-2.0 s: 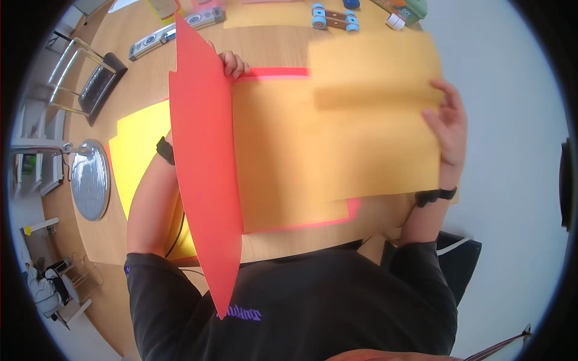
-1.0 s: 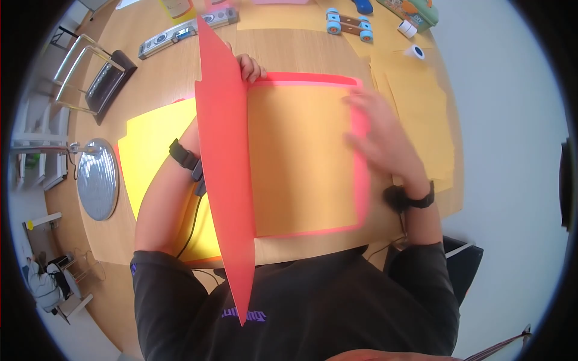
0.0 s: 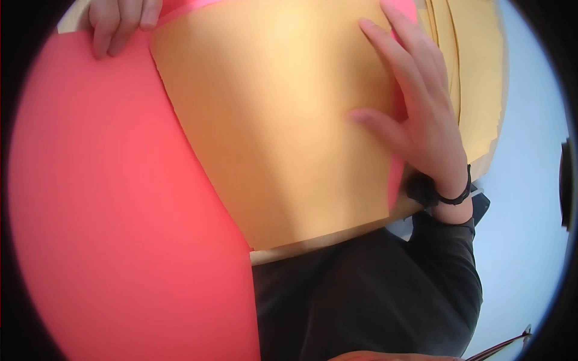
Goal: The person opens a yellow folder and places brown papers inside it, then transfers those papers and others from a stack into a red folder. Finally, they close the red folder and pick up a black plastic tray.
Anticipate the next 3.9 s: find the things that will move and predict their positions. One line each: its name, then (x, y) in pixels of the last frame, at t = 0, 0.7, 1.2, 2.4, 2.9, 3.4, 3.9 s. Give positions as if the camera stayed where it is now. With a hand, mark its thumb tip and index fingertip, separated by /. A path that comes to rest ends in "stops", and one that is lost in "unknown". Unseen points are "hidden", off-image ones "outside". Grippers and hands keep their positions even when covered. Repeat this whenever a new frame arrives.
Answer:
brown paper sheet: (284, 113) (296, 109) (333, 153) (500, 82) stops
red folder: (191, 153) (197, 157) (198, 166) (243, 152) (212, 178) (206, 186) (208, 175)
right hand: (359, 109)/(373, 29) (389, 79)/(376, 32) (450, 114)/(437, 88) (450, 87)/(459, 28) (369, 102)/(385, 8) (371, 85)/(387, 9) (379, 73)/(395, 6)

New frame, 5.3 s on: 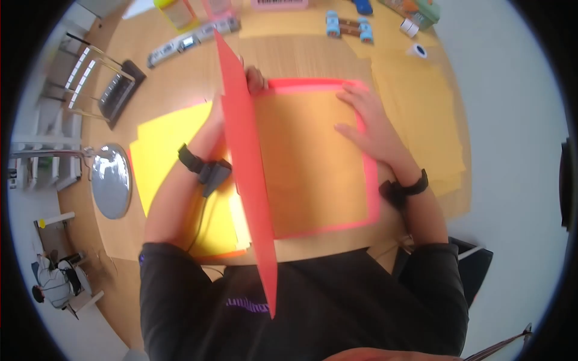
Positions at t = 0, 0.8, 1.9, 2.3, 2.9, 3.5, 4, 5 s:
brown paper sheet: (312, 162) (312, 162) (322, 160) (322, 161) (319, 161) (320, 161) (321, 160) (333, 152)
left hand: (238, 61)/(245, 91) (242, 58)/(252, 91) (248, 66)/(249, 90) (247, 66)/(251, 90) (250, 69)/(250, 91) (245, 60)/(252, 90) stops
right hand: (340, 125)/(343, 95) (339, 127)/(342, 97) (346, 119)/(345, 106) (345, 121)/(344, 106) (344, 122)/(343, 105) (343, 122)/(343, 105) (345, 122)/(345, 104) (355, 113)/(353, 105)

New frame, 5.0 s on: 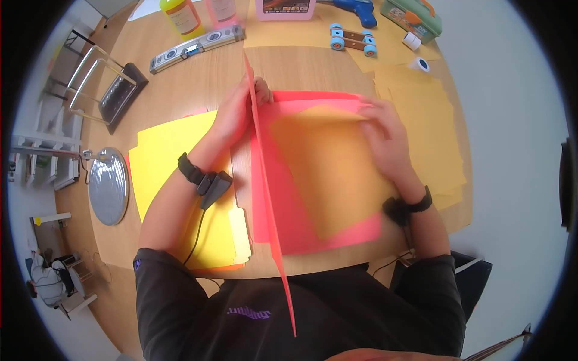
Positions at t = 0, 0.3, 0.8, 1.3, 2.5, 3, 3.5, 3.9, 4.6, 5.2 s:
brown paper sheet: (336, 167) (345, 151) (435, 136) stops
red folder: (271, 176) (284, 173) (306, 171) (300, 170) (305, 158) (238, 156) (178, 199) (185, 197) (162, 171) (162, 171)
left hand: (248, 72)/(257, 102) (253, 69)/(254, 101) (248, 66)/(258, 97) (249, 69)/(260, 97) (266, 89)/(247, 52) (164, 128)/(164, 96) (146, 226)/(106, 190) (207, 281)/(177, 220) (237, 195)/(223, 147) (297, 138)/(286, 90)
right hand: (359, 128)/(357, 119) (383, 121)/(389, 93) (458, 118)/(455, 100) (388, 139)/(393, 105) (360, 163)/(352, 138) (358, 157)/(346, 153) (353, 155)/(350, 152) (358, 156)/(362, 140) (354, 163)/(357, 133) (351, 162)/(352, 132)

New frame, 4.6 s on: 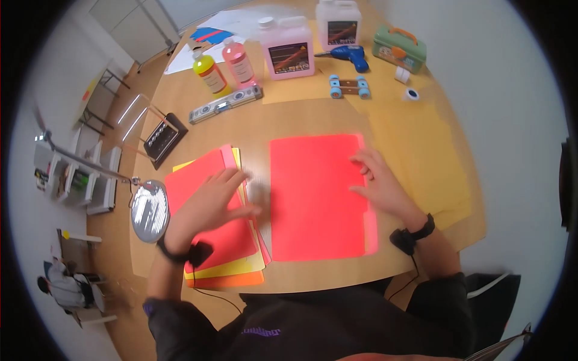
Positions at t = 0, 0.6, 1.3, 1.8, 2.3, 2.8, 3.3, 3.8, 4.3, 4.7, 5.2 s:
red folder: (321, 199) (321, 199) (311, 200) (283, 203) (275, 202) stops
brown paper sheet: hidden hidden hidden (324, 201) (324, 201) (326, 196) (329, 192) (332, 193) stops
left hand: (257, 214)/(247, 179) (307, 174)/(295, 137) (290, 145)/(291, 136) (268, 121)/(279, 132) (258, 116)/(269, 141) (255, 118)/(269, 142) (255, 117)/(268, 143) (254, 119)/(268, 143) (253, 118)/(268, 143) (253, 117)/(268, 143) (259, 121)/(265, 142)
right hand: (353, 190)/(352, 165) (351, 189)/(349, 165) (347, 182)/(354, 146) (343, 190)/(340, 158) (348, 193)/(350, 150) (359, 173)/(358, 148) (360, 173)/(362, 140) (359, 175)/(353, 153) stops

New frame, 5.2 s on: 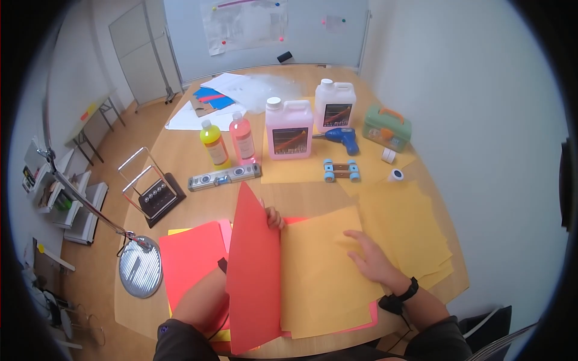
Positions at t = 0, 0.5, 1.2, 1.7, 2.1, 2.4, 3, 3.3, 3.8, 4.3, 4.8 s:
brown paper sheet: (329, 273) (327, 274) (326, 271) (323, 270) (325, 272) (382, 233) (414, 233) (405, 232) (393, 227) hidden hidden
brown paper sheet: hidden hidden hidden hidden hidden (324, 279) (324, 279) (324, 279) (321, 278) (382, 233) (410, 232)
right hand: (351, 254)/(348, 234) (351, 254)/(347, 235) (352, 255)/(347, 235) (351, 252)/(346, 234) (360, 250)/(357, 228) (410, 215)/(418, 194) (439, 216)/(439, 197) (429, 214)/(431, 193) (348, 263)/(347, 239) (416, 213)/(417, 191) (437, 221)/(441, 197)

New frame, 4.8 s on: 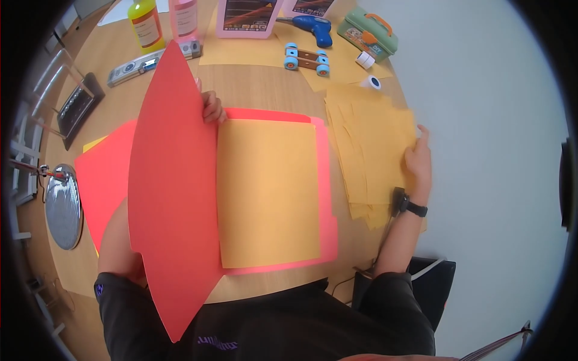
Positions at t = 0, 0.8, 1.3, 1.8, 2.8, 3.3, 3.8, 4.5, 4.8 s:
brown paper sheet: (381, 152) (371, 143) (371, 143) hidden hidden hidden hidden hidden hidden
brown paper sheet: (269, 191) (269, 191) (273, 189) (379, 127) (371, 146) (371, 146) hidden hidden hidden
brown paper sheet: hidden hidden hidden (264, 192) (264, 192) (270, 193) (396, 131) (364, 140) (364, 140)
right hand: (412, 149)/(422, 125) (301, 194)/(304, 148) (307, 183)/(304, 155) (389, 133)/(389, 120) (308, 176)/(314, 136) (315, 178)/(305, 158) (426, 129)/(434, 121) (374, 138)/(385, 115) (308, 179)/(308, 145)

